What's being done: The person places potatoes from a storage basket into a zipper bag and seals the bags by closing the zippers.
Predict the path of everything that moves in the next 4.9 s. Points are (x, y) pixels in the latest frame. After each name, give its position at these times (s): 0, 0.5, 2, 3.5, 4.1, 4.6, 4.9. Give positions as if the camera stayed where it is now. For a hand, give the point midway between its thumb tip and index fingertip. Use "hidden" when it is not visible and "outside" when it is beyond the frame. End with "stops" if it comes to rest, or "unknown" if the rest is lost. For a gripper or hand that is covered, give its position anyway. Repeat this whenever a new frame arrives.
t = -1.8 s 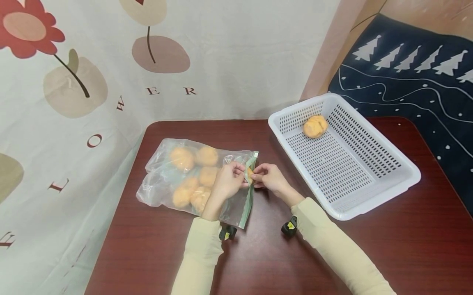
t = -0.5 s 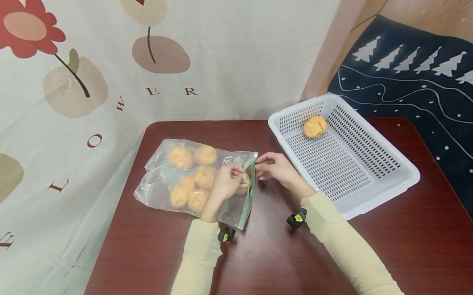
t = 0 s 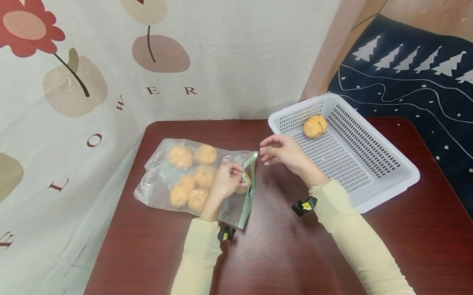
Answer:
right hand: (255, 148) (270, 133) (312, 127) (316, 123) (314, 124) (316, 123) (319, 125)

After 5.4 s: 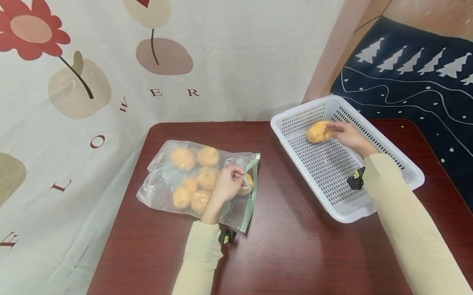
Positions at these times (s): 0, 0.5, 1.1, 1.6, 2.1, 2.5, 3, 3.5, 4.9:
large yellow potato: (319, 132) (321, 135) (331, 153) (335, 152) (333, 151) (333, 151) (332, 151) (333, 148) (305, 137)
right hand: (324, 131) (325, 138) (330, 140) (337, 140) (335, 144) (333, 147) (331, 147) (331, 143) (304, 131)

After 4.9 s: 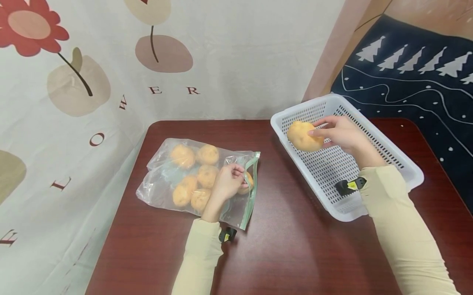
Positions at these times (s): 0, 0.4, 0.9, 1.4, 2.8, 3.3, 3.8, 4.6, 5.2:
large yellow potato: (305, 136) (288, 148) (271, 166) (267, 178) (261, 180) (256, 180) (254, 177) (245, 171) (239, 168)
yellow potato: (244, 183) (244, 183) (244, 183) (244, 183) hidden (219, 178) (218, 177) (212, 176) (209, 176)
right hand: (304, 130) (287, 142) (269, 162) (264, 173) (255, 176) (248, 175) (253, 176) (246, 174) (243, 175)

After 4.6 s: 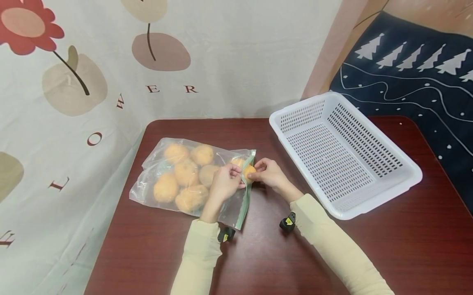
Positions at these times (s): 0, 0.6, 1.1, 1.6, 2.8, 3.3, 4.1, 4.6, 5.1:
clear zipper bag with green seal: (197, 179) (196, 179) (196, 180) (196, 179) (196, 180) (197, 180) (199, 179) (205, 175) (212, 171)
yellow potato: (211, 175) (207, 175) (208, 174) (208, 174) (208, 174) (208, 174) (209, 175) (215, 170) (221, 163)
right hand: (245, 173) (242, 174) (243, 177) (248, 174) (248, 158) (247, 158) (247, 152) (248, 144) (250, 135)

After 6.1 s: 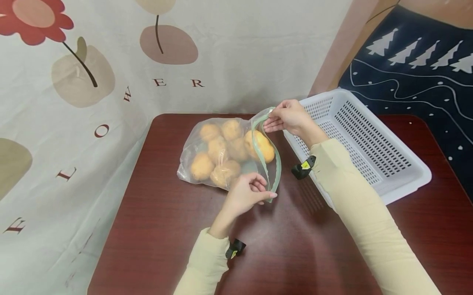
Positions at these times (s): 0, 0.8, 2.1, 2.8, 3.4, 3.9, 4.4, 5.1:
clear zipper bag with green seal: (230, 153) (232, 151) (229, 146) (236, 143) (237, 144) (236, 144) (234, 148) (235, 148)
large yellow potato: (259, 147) (260, 162) (230, 160) (225, 155) (223, 156) (220, 155) (222, 164) (224, 167)
left hand: (265, 192) (238, 185) (194, 164) (185, 155) (184, 153) (181, 151) (174, 136) (236, 122)
right hand: (263, 113) (276, 115) (281, 131) (288, 129) (290, 128) (287, 127) (280, 127) (279, 128)

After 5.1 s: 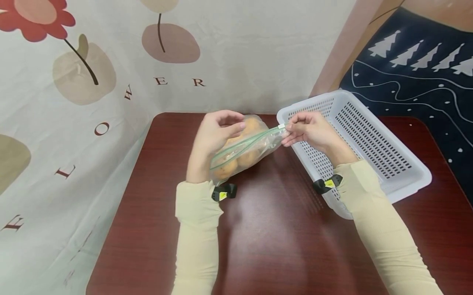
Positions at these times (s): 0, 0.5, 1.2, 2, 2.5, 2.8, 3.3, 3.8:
left hand: (238, 122) (264, 120) (273, 123) (273, 128) (271, 129) (269, 130) (262, 134) (248, 137)

